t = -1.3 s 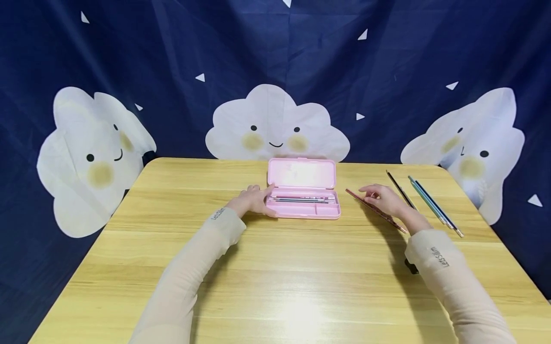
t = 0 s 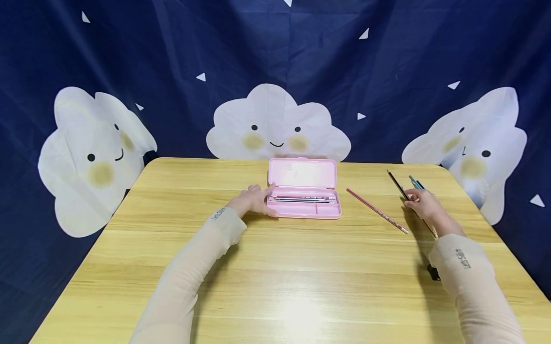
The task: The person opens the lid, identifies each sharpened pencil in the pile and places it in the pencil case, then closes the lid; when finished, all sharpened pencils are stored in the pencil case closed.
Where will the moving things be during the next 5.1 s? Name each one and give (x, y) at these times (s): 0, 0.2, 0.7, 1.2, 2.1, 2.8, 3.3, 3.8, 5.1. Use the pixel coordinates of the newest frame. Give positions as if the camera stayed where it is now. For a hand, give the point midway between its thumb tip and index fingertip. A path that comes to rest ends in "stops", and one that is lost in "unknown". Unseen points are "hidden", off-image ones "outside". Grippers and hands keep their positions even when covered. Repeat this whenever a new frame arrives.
black pencil: (402, 190) (402, 190) (392, 193) (381, 189) (339, 186) (308, 191) (301, 194) stops
right hand: (404, 197) (406, 198) (405, 204) (391, 199) (355, 195) (326, 194) (313, 194) (312, 194) (369, 195)

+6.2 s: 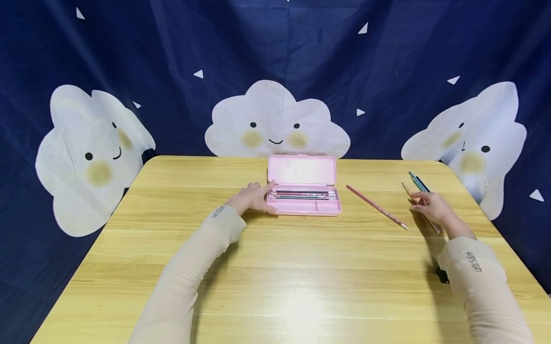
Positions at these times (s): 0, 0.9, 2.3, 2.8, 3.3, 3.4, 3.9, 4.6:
yellow pencil: (418, 206) (402, 199) (328, 187) (304, 184) (300, 188) stops
right hand: (412, 202) (405, 203) (331, 188) (310, 187) (305, 187) (305, 187) (317, 184) (340, 188)

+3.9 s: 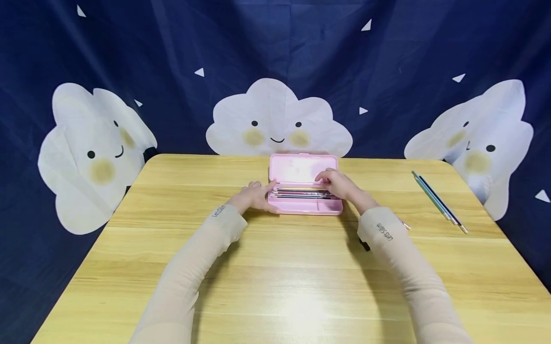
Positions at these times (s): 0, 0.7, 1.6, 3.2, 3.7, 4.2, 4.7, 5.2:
teal pencil: (431, 198) (431, 198) (431, 198) hidden (382, 191) (351, 189) (312, 191) (303, 191)
right hand: (318, 184) (342, 188) (400, 195) unknown

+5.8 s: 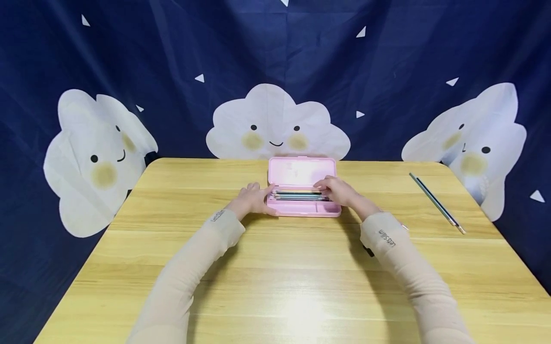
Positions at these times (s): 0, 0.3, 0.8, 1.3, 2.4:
right hand: (318, 190) (330, 177) (335, 178) (328, 177) unknown

